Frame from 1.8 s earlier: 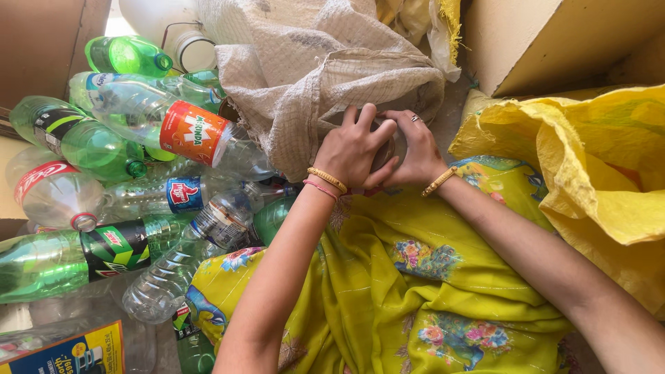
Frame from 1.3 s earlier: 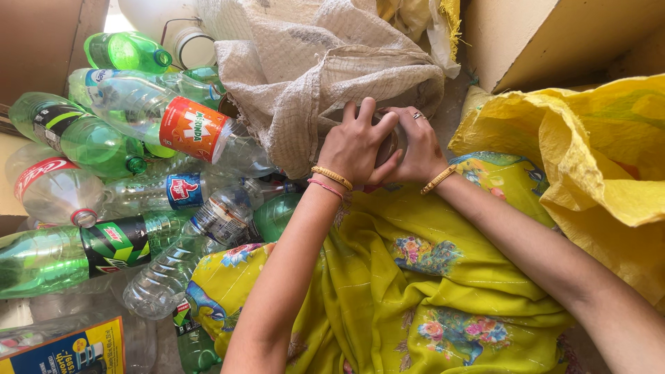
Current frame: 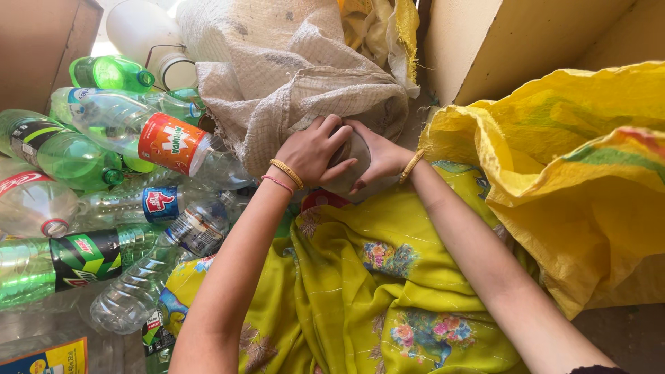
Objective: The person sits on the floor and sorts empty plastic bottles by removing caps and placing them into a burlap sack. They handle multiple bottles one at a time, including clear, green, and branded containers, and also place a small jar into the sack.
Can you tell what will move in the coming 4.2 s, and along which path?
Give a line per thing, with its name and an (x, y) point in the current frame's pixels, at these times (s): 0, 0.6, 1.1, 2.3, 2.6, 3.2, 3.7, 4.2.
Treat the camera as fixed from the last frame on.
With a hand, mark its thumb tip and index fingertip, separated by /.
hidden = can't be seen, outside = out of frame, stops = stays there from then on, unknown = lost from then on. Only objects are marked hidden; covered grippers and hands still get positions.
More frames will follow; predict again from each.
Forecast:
clear plastic jar: (351, 163) (349, 165) (348, 159) (350, 159) (351, 149) (355, 157) (358, 146) (348, 164)
brownish round jar lid: (338, 149) (335, 151) (340, 145) (341, 139) (347, 131) (351, 140) (354, 131) (340, 146)
left hand: (354, 164)/(348, 132) (339, 186)/(347, 150) (348, 158)/(341, 134) (358, 152)/(350, 119) (366, 130)/(346, 107) (366, 161)/(364, 132) (369, 129)/(349, 118) (357, 167)/(356, 131)
right hand: (353, 192)/(337, 121) (351, 189)/(335, 125) (335, 184)/(340, 124) (338, 181)/(351, 119) (336, 167)/(358, 120) (347, 184)/(340, 125) (342, 150)/(363, 120) (341, 188)/(341, 125)

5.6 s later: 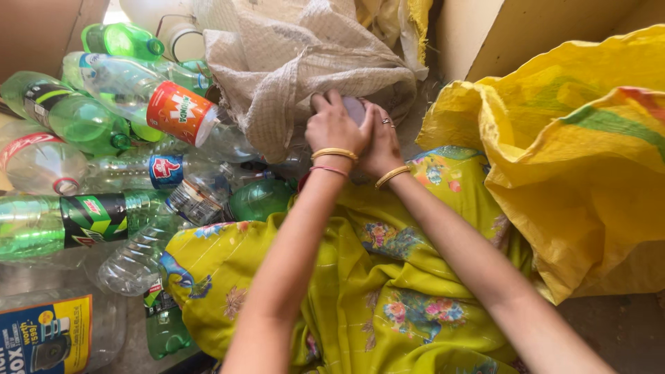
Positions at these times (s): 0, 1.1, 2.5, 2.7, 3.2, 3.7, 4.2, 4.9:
clear plastic jar: (355, 130) (349, 137) (352, 132) (354, 127) (352, 141) (342, 135) (351, 131) (355, 137)
brownish round jar lid: (349, 111) (344, 119) (345, 117) (348, 113) (341, 129) (335, 121) (343, 117) (349, 126)
left hand: (374, 108)/(335, 99) (353, 150)/(357, 106) (365, 116)/(337, 103) (371, 110)/(340, 99) (356, 148)/(355, 113) (355, 114)/(321, 109) (366, 130)/(354, 92) (364, 140)/(347, 103)
right hand: (342, 142)/(365, 98) (344, 166)/(352, 99) (342, 136)/(361, 105) (339, 142)/(367, 103) (343, 167)/(344, 111) (327, 161)/(355, 115) (341, 154)/(359, 102) (348, 164)/(358, 105)

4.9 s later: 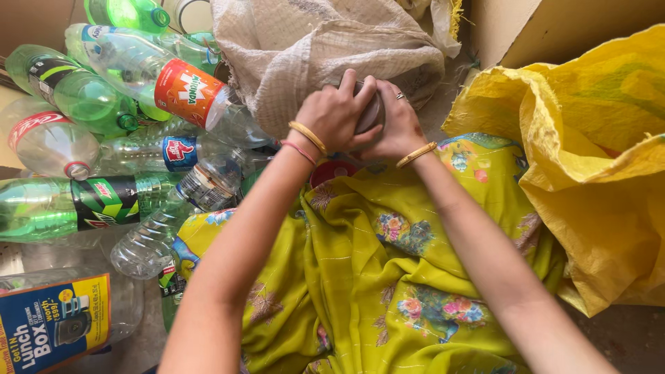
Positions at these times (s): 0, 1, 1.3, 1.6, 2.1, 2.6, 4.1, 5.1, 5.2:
clear plastic jar: (368, 118) (360, 118) (362, 120) (356, 126) (363, 113) (355, 125) (355, 114) (350, 115) (352, 121)
brownish round jar lid: (362, 107) (351, 101) (353, 104) (344, 112) (355, 94) (343, 108) (342, 99) (339, 94) (345, 101)
left hand: (378, 123)/(360, 80) (364, 99)/(342, 79) (380, 103)/(348, 79) (364, 144)/(362, 102) (357, 147)/(366, 76) (347, 147)/(369, 100) (367, 97)/(324, 90) (361, 86)/(320, 87) (361, 114)/(328, 73)
right hand: (358, 148)/(372, 83) (342, 146)/(368, 85) (341, 147)/(370, 93) (356, 156)/(356, 88) (346, 138)/(380, 72) (343, 154)/(367, 86) (335, 133)/(360, 84) (322, 144)/(364, 83) (334, 151)/(363, 84)

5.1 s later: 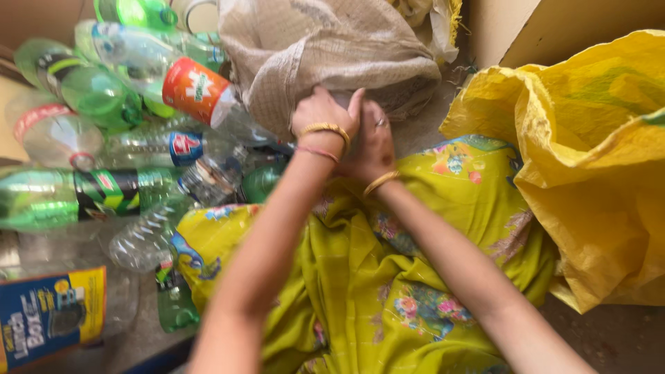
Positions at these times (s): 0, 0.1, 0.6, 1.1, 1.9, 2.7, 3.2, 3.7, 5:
brownish round jar lid: (341, 103) (346, 109) (340, 115) (338, 119) (347, 99) (334, 107) (344, 114) (345, 116) (334, 121)
left hand: (362, 95)/(322, 96) (361, 122)/(330, 82) (341, 147)/(350, 91) (316, 134)/(361, 101) (362, 89)/(333, 87) (350, 98)/(318, 95) (329, 151)/(366, 105) (364, 150)/(349, 87) (317, 138)/(362, 113)
right hand: (324, 150)/(364, 92) (336, 157)/(363, 92) (338, 161)/(364, 95) (337, 160)/(361, 93) (331, 146)/(364, 87) (322, 148)/(353, 93) (342, 159)/(364, 94) stops

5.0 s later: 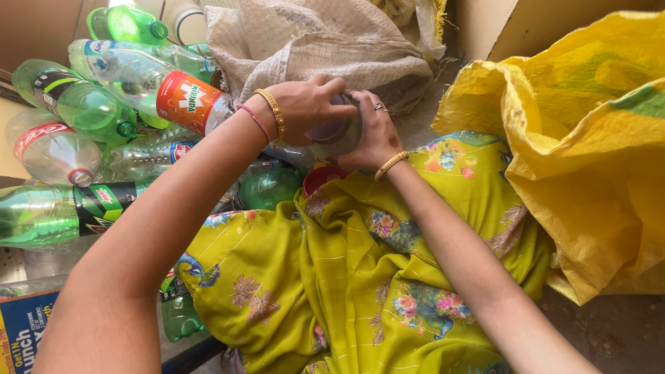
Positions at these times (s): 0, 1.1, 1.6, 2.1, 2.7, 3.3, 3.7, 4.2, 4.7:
clear plastic jar: (338, 130) (333, 133) (339, 130) (343, 111) (386, 93) (320, 154) (210, 136) (152, 128) (148, 126)
brownish round jar lid: (326, 119) (322, 121) (331, 114) (307, 103) hidden hidden hidden (329, 156) (329, 156)
left hand: (310, 137)/(353, 110) (316, 153)/(341, 98) (319, 126)/(354, 101) (319, 135)/(301, 77) (343, 162)/(311, 130) (299, 186)/(240, 170) (157, 183)/(103, 174) (124, 183)/(108, 182) (129, 169)/(93, 176)
right hand: (333, 156)/(351, 93) (332, 163)/(347, 95) (332, 156)/(355, 91) (336, 143)/(369, 82) (360, 114)/(425, 61) (305, 218)/(344, 165) (218, 197)/(231, 177) (162, 172)/(158, 155) (165, 170)/(155, 152)

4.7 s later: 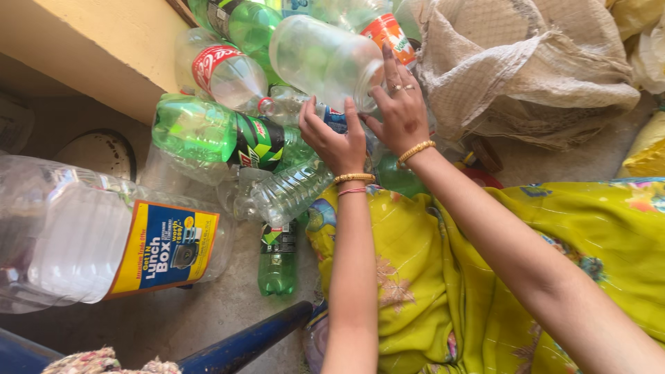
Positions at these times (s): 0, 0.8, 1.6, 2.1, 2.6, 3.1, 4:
clear plastic jar: (327, 64) (323, 66) (328, 40) stops
beige woven sack: (525, 68) (525, 68) (530, 53) (533, 41) (530, 33) (540, 30) (564, 43)
left hand: (351, 101)/(311, 96) (354, 99)/(339, 73) (393, 96)/(366, 66) (500, 118)/(505, 89) (501, 99)/(506, 58) (533, 39)/outside (532, 4)/outside
right hand: (364, 113)/(373, 91) (546, 146)/(553, 118) (542, 131)/(562, 103) (538, 144)/(539, 87) (615, 44)/(595, 17) (611, 48)/(607, 10) outside

